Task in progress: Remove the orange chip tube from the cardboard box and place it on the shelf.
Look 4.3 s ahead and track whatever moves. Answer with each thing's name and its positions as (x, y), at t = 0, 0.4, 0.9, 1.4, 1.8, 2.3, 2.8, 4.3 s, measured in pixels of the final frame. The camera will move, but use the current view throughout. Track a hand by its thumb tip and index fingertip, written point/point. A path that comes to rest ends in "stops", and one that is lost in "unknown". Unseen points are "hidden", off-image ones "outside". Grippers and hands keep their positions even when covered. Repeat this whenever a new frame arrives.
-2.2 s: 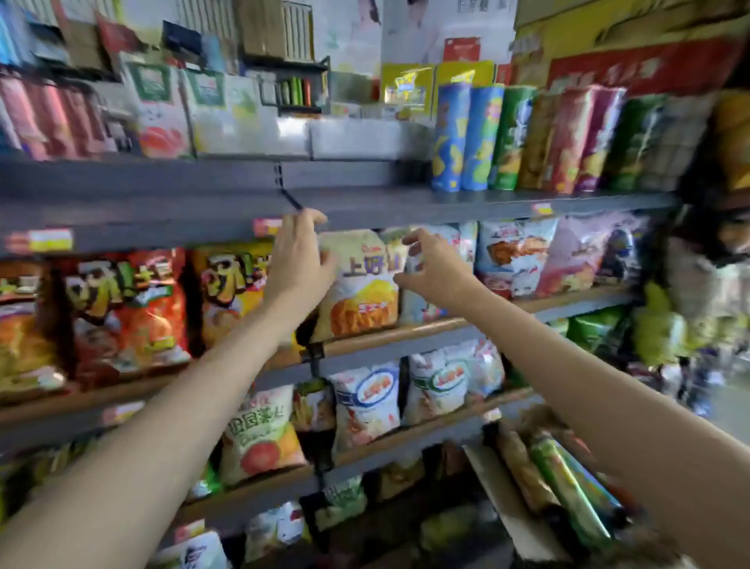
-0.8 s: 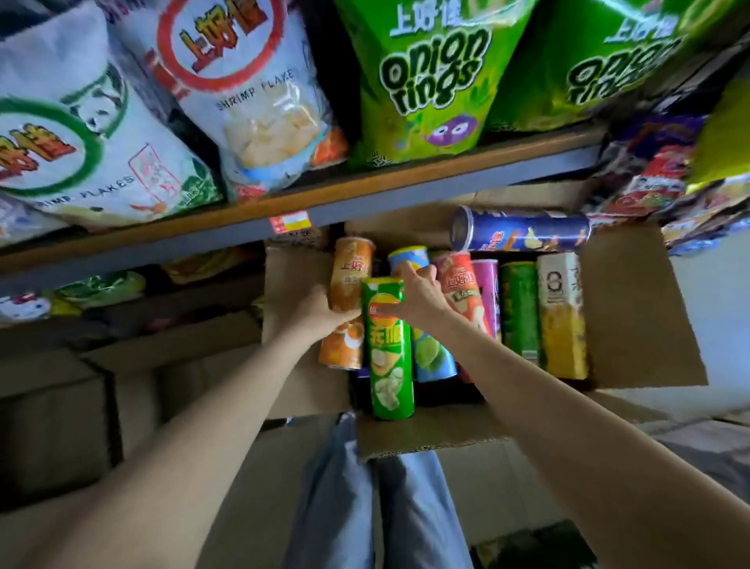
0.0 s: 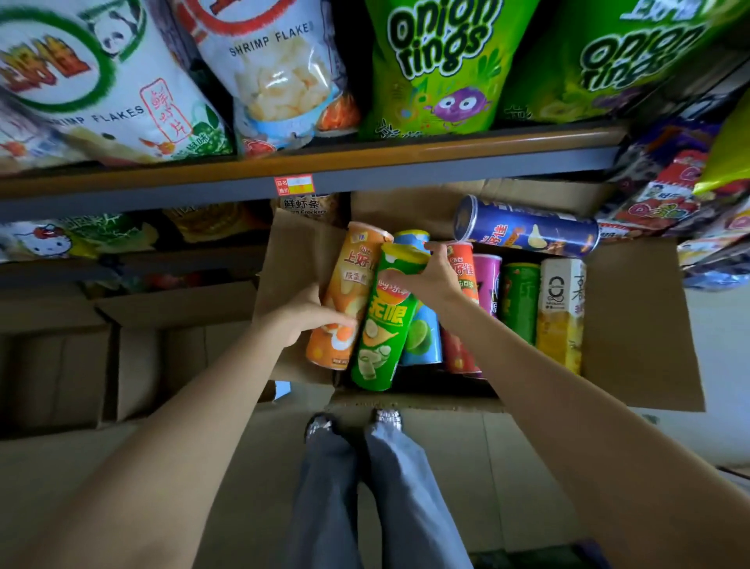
orange Oishi chip tube: (348, 296) (312, 273) hidden hidden hidden hidden hidden hidden
green Lay's chip tube: (388, 317) (390, 270) hidden hidden hidden hidden hidden hidden
left hand: (357, 325)/(338, 296) (300, 340)/(302, 271) unknown
right hand: (374, 273)/(417, 249) (367, 240)/(425, 178) unknown

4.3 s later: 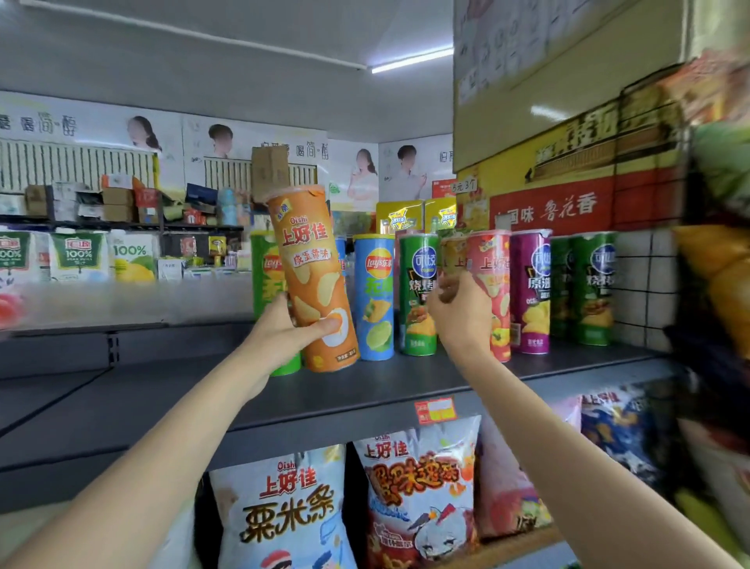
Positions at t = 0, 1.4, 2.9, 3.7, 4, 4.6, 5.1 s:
orange Oishi chip tube: (313, 279) (487, 294) stops
pink Oishi chip tube with pepper picture: (492, 293) (538, 271) (212, 288) stops
left hand: (343, 318)/(316, 288) (474, 294)/(456, 280) (497, 521)/(495, 484) outside outside outside outside
right hand: (434, 290)/(442, 284) (522, 289)/(546, 269) (528, 436)/(515, 421) outside outside outside outside

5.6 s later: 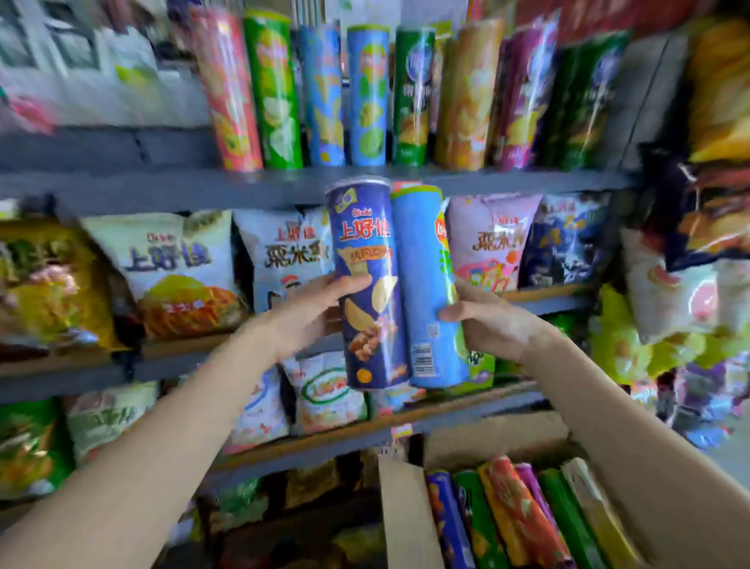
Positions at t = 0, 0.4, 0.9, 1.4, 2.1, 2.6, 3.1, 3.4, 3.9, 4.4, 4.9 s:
dark blue Oishi chip tube: (368, 283) (313, 103) (387, 53) (263, 31) (256, 66) (219, 41) (153, 78) (152, 70) hidden hidden hidden
light blue Lay's lime chip tube: (429, 286) (395, 134) (471, 70) (403, 65) (385, 86) (382, 67) stops
red Oishi tomato chip tube: (527, 512) (527, 512) (527, 512) (527, 512) (527, 512) (527, 512) (527, 512) (527, 512) (527, 512) (527, 512) (499, 495)
left hand: (377, 295)/(380, 295) (338, 113)/(317, 116) (392, 58)/(361, 53) (277, 27)/(230, 29) (279, 63)/(247, 58) (246, 58)/(220, 38) (177, 100)/(152, 75) (171, 78)/(137, 61) (435, 359)/(441, 338) (468, 451)/(465, 438) (478, 469)/(463, 464)
right hand: (444, 333)/(411, 287) (390, 175)/(381, 132) (444, 98)/(472, 64) (378, 93)/(416, 50) (367, 103)/(415, 69) (222, 114)/(251, 65) (230, 80)/(241, 64) (297, 89)/(305, 75) (491, 301)/(485, 294) (540, 502)/(545, 473) (494, 498)/(503, 485)

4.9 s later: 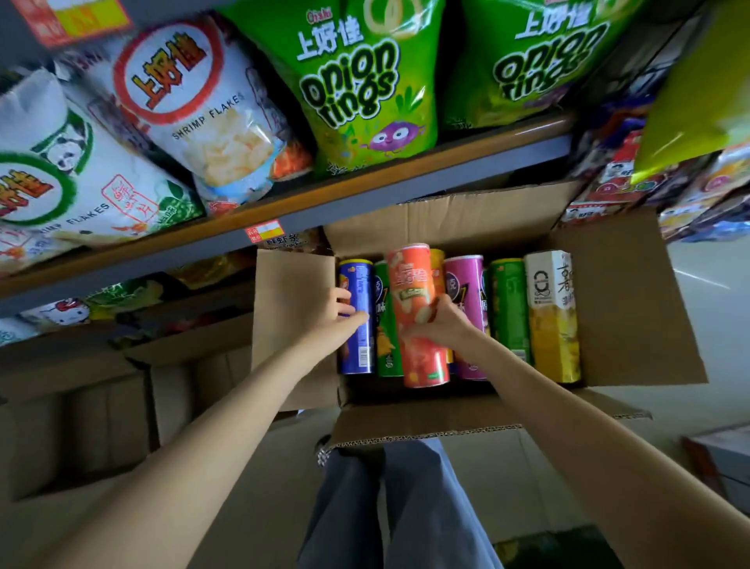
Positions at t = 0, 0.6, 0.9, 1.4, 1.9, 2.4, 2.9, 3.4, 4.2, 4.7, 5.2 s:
red Oishi tomato chip tube: (417, 316) (339, 324) (342, 331) (333, 326) hidden hidden hidden hidden hidden hidden hidden
purple Copico chip tube: (468, 311) (468, 311) (470, 315) (429, 306) hidden hidden hidden hidden hidden hidden hidden
left hand: (367, 312)/(355, 297) (358, 315)/(338, 303) (359, 325)/(341, 312) (358, 332)/(341, 297) unknown
right hand: (397, 333)/(426, 306) (459, 299)/(495, 285) (444, 325)/(488, 303) (413, 318)/(434, 292) unknown

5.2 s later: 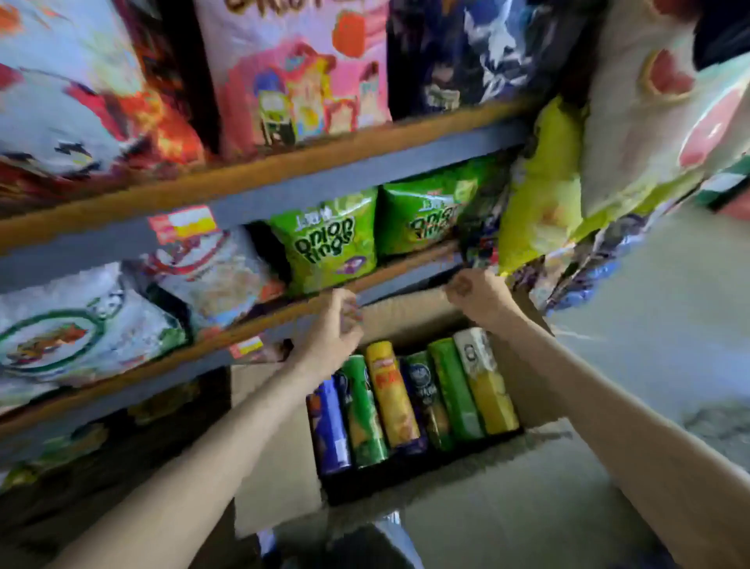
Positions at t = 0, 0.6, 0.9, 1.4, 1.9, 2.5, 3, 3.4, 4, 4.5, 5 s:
white and yellow chip carton: (486, 380) (483, 395) (394, 387) (364, 405) (304, 397) hidden hidden hidden hidden hidden hidden
green Lay's chip tube: (456, 389) (456, 389) (456, 389) (461, 397) (388, 375) hidden hidden hidden hidden hidden hidden
left hand: (360, 327)/(360, 303) (373, 390)/(372, 378) (438, 388)/(405, 368) (398, 402)/(368, 398) (324, 432)/(317, 397) unknown
right hand: (450, 294)/(449, 293) (469, 383)/(494, 371) (400, 355)/(404, 362) (447, 409)/(478, 384) (382, 398)/(376, 384) unknown

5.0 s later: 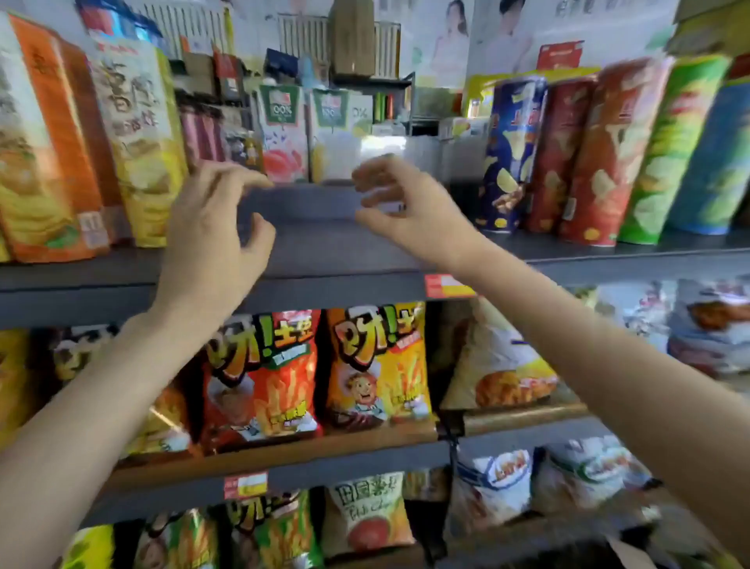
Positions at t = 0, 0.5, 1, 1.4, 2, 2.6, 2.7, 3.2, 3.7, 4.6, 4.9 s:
yellow Lay's chip tube: outside outside outside outside outside outside outside outside outside outside (746, 167)
left hand: (251, 213)/(262, 184) outside outside outside outside outside outside outside outside outside outside
right hand: (350, 212)/(357, 180) outside outside outside outside outside outside outside outside outside outside

